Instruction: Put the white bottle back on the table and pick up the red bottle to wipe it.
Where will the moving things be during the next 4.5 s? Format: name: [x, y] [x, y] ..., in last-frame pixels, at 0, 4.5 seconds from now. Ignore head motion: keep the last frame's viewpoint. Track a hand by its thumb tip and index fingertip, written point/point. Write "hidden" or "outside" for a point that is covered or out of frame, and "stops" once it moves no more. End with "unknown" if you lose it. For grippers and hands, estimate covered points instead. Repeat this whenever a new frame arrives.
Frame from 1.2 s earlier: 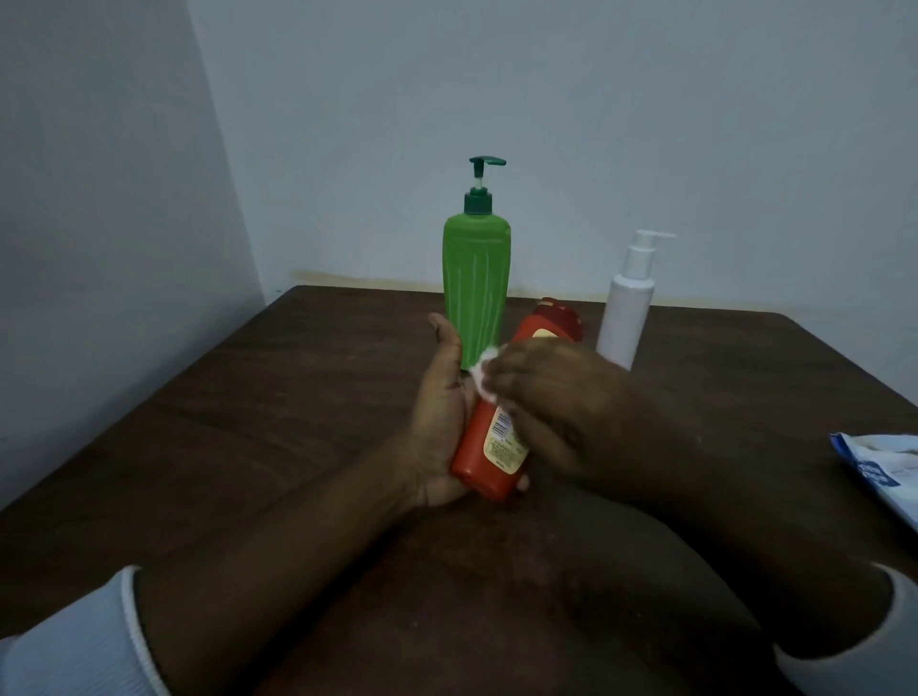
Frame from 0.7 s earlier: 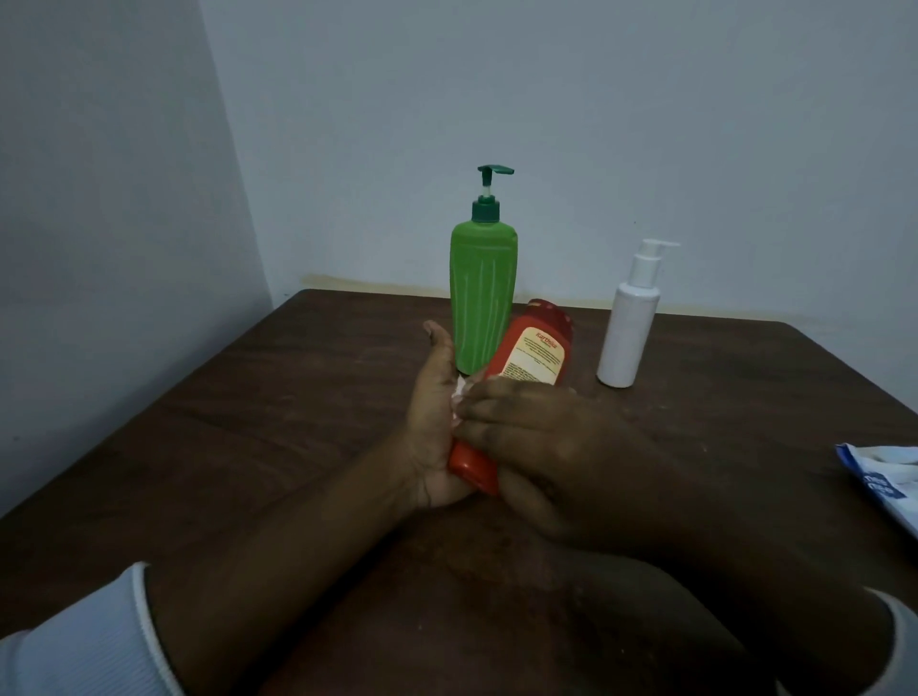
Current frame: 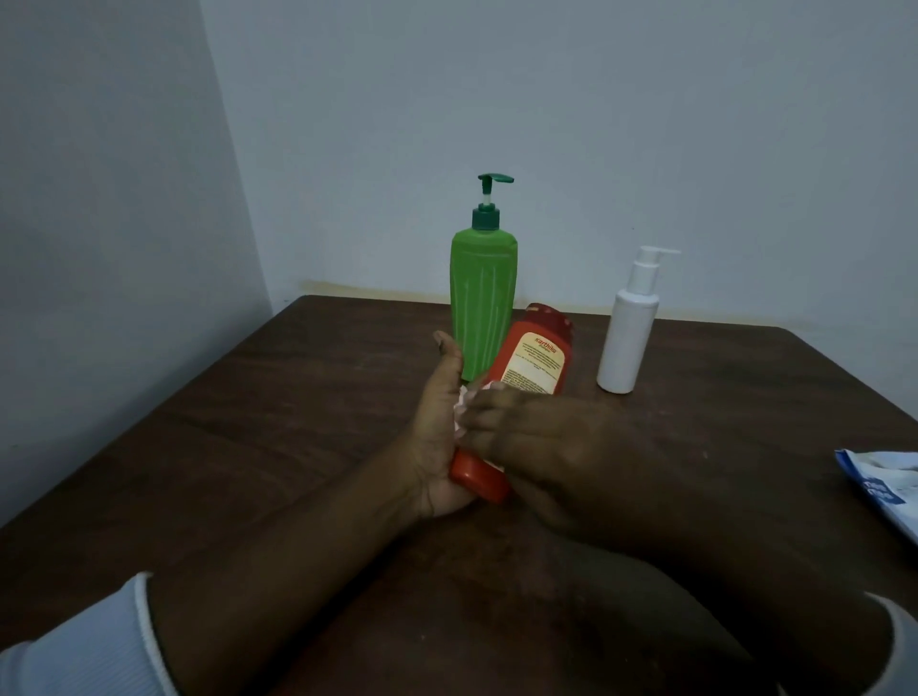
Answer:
red shampoo bottle: [514, 399] [533, 405]
white wet wipe: [463, 406] [532, 351]
left hand: [450, 323]/[538, 383] [538, 362]/[575, 383]
right hand: [506, 469]/[467, 428] [580, 361]/[547, 324]

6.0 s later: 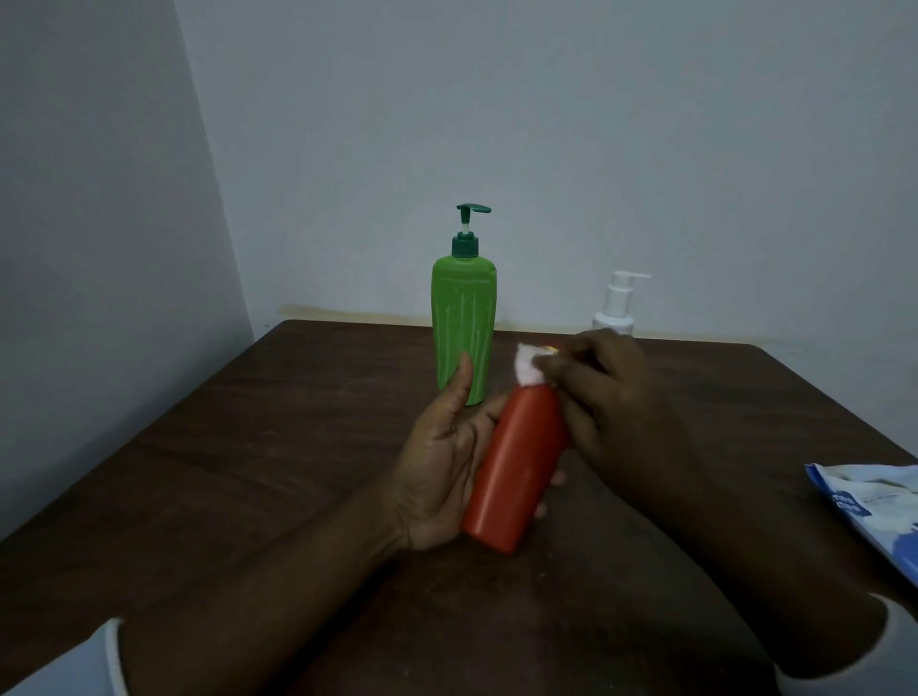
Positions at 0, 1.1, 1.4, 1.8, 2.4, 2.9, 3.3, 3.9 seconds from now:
red shampoo bottle: [524, 448] [517, 446] [515, 461] [499, 431] [523, 440] [520, 435] [522, 435] [527, 446]
white wet wipe: [531, 364] [471, 464] [509, 392] [498, 404] [545, 355] [551, 355] [555, 353] [543, 355]
left hand: [466, 360]/[550, 387] [443, 355]/[537, 396] [460, 362]/[544, 394] [436, 355]/[524, 385] [497, 384]/[543, 399] [520, 369]/[544, 378] [518, 381]/[552, 398] [529, 411]/[554, 412]
right hand: [560, 381]/[545, 359] [487, 498]/[470, 473] [528, 412]/[524, 393] [523, 430]/[508, 407] [583, 371]/[566, 345] [583, 369]/[570, 347] [587, 366]/[574, 345] [574, 371]/[564, 343]

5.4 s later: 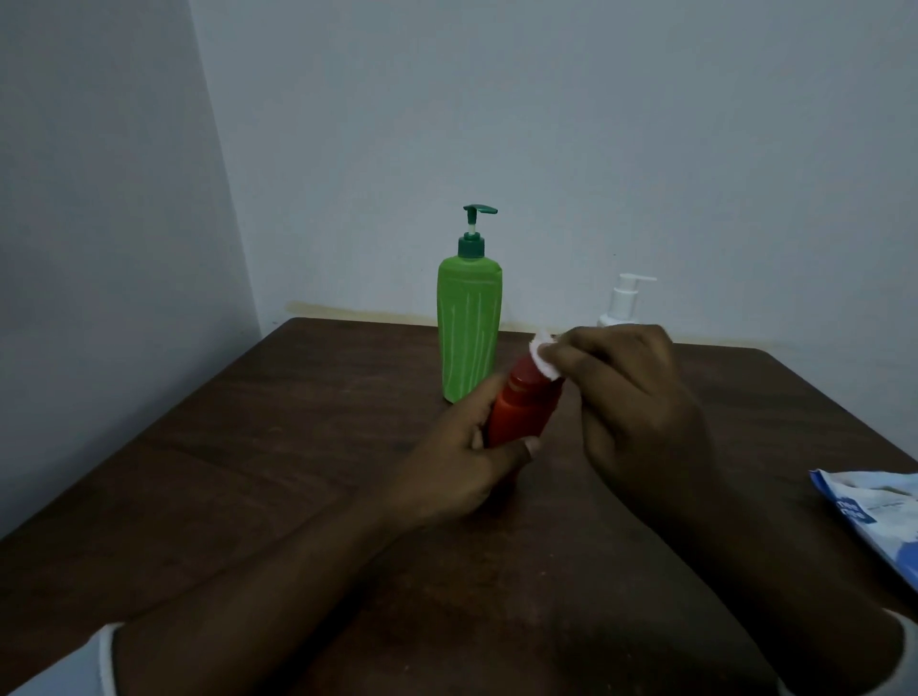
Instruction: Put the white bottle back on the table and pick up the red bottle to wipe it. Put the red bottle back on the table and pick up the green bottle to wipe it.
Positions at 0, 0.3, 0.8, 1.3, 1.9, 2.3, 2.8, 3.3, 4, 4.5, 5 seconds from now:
red shampoo bottle: [522, 409] [520, 404] [517, 403] [513, 423] [476, 395] [435, 394] [497, 392] [504, 388] [541, 341] [542, 335] [547, 332]
white wet wipe: [544, 356] [543, 350] [538, 351] [576, 342] [474, 421] [467, 454] [574, 407] [601, 480] [617, 495] [605, 470] [574, 416]
left hand: [538, 435]/[539, 362] [534, 427]/[535, 359] [536, 432]/[532, 358] [536, 403]/[514, 345] [469, 340]/[526, 373] [426, 341]/[476, 368] [520, 374]/[469, 317] [539, 449]/[497, 393] [567, 387]/[506, 347] [566, 399]/[522, 368] [495, 318]/[488, 307]
right hand: [585, 370]/[558, 341] [587, 363]/[558, 332] [577, 370]/[555, 335] [606, 350]/[578, 327] [503, 440]/[478, 412] [497, 448]/[477, 437] [602, 390]/[583, 402] [584, 445]/[605, 472] [592, 459]/[613, 482] [589, 445]/[605, 468] [584, 412]/[564, 401]

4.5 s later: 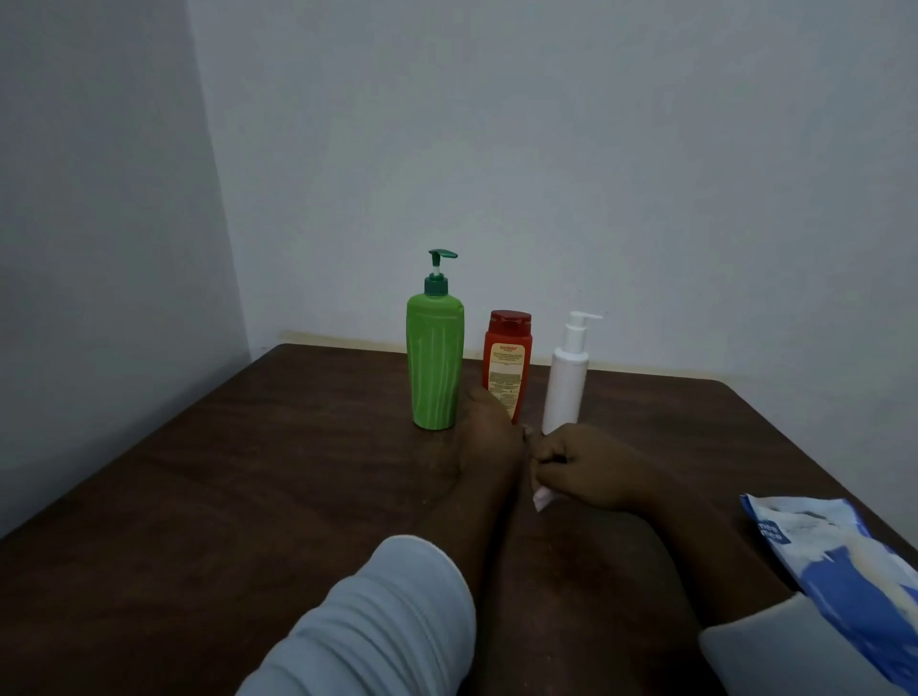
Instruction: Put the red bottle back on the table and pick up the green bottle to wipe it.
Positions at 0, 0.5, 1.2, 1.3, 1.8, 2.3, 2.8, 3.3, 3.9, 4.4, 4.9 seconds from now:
green pump bottle: [435, 352] [435, 352] [423, 356] [422, 366] [496, 458] [510, 490] [505, 495] [512, 497] [514, 492] [517, 487] [523, 484]
white wet wipe: [544, 497] [518, 446] [536, 420] [536, 405] [556, 386] [454, 457] [451, 444] [455, 446] [429, 459] [442, 442] [441, 461]
left hand: [523, 430]/[484, 400] [451, 355]/[447, 345] [427, 294]/[411, 239] [410, 299]/[389, 257] [406, 424]/[414, 406] [423, 474]/[436, 450] [415, 486]/[427, 461] [422, 488]/[432, 462] [420, 491]/[428, 461] [425, 483]/[433, 461] [425, 476]/[435, 459]
right hand: [531, 473]/[543, 494] [527, 442]/[510, 432] [536, 402]/[526, 395] [542, 392]/[528, 383] [565, 379]/[556, 370] [471, 477]/[457, 463] [468, 449]/[454, 437] [479, 455]/[461, 442] [456, 474]/[437, 457] [460, 449]/[442, 432] [461, 475]/[445, 466]

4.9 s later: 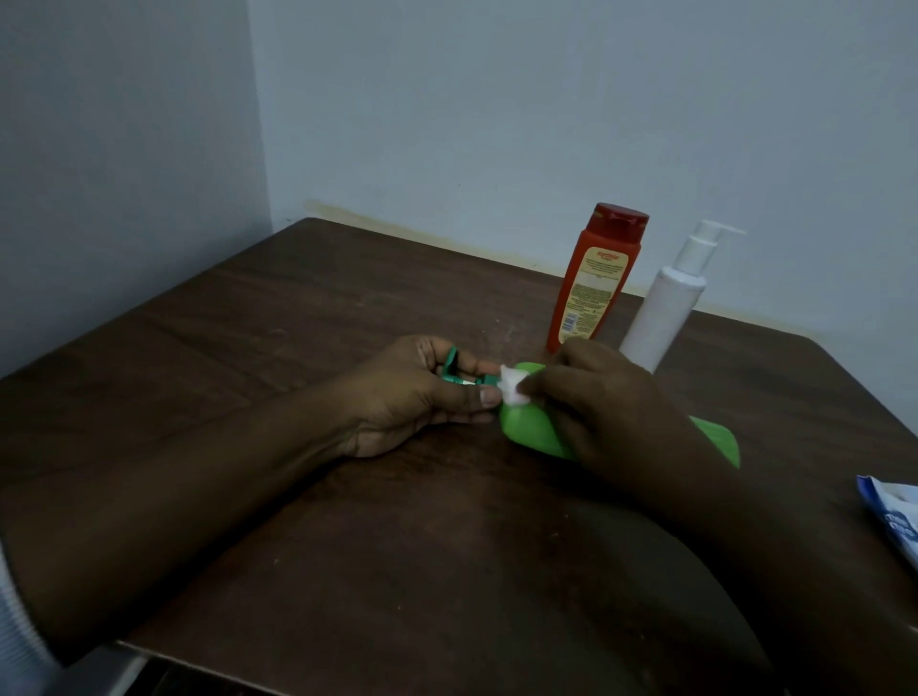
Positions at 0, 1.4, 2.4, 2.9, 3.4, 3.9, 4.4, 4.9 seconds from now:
white wet wipe: [512, 385] [511, 374] [654, 407] [562, 395] [689, 424] [611, 404] stops
left hand: [490, 399]/[497, 380] [479, 414]/[492, 381] [484, 411]/[503, 383] [486, 418]/[505, 388] [477, 406]/[491, 381] stops
right hand: [538, 406]/[516, 392] [543, 372]/[517, 365] [680, 412]/[656, 407] [590, 387]/[562, 384] [708, 422]/[689, 423] [680, 413]/[618, 403] [634, 424]/[609, 406] [626, 410]/[603, 393]

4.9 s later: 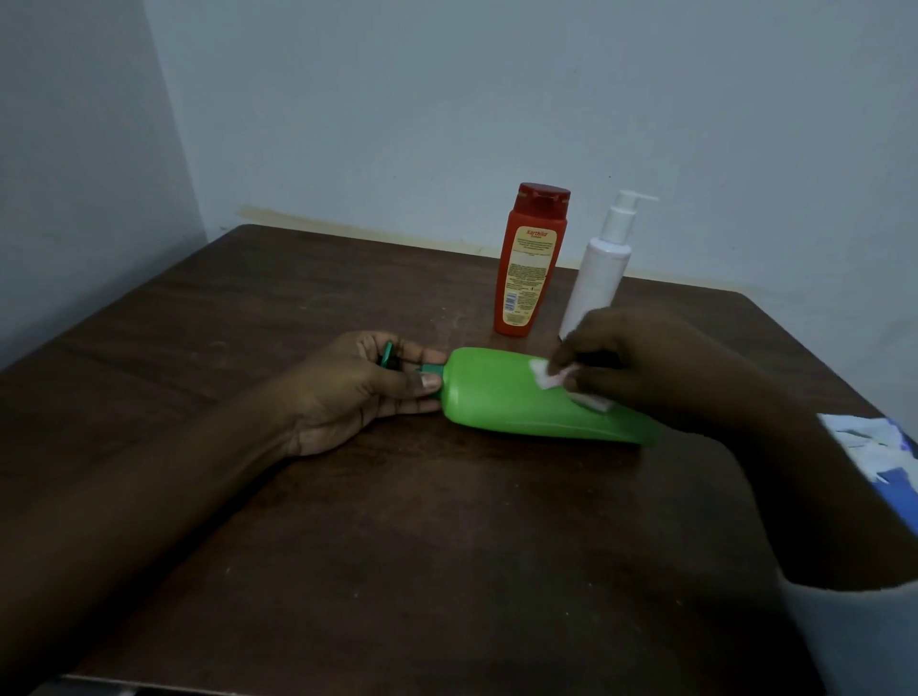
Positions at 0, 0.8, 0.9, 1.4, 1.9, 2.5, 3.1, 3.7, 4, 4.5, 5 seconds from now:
white wet wipe: [554, 377] [489, 390] [535, 397] [464, 403] [519, 415] [626, 419] [567, 361] [563, 356] [453, 358] [586, 359] [434, 373]
right hand: [566, 380]/[543, 367] [506, 391]/[486, 383] [549, 398]/[530, 392] [482, 401]/[462, 392] [531, 414]/[513, 404] [645, 422]/[627, 411] [583, 354]/[568, 355] [578, 352]/[556, 348] [476, 361]/[452, 349] [593, 358]/[575, 349] [445, 396]/[427, 375]

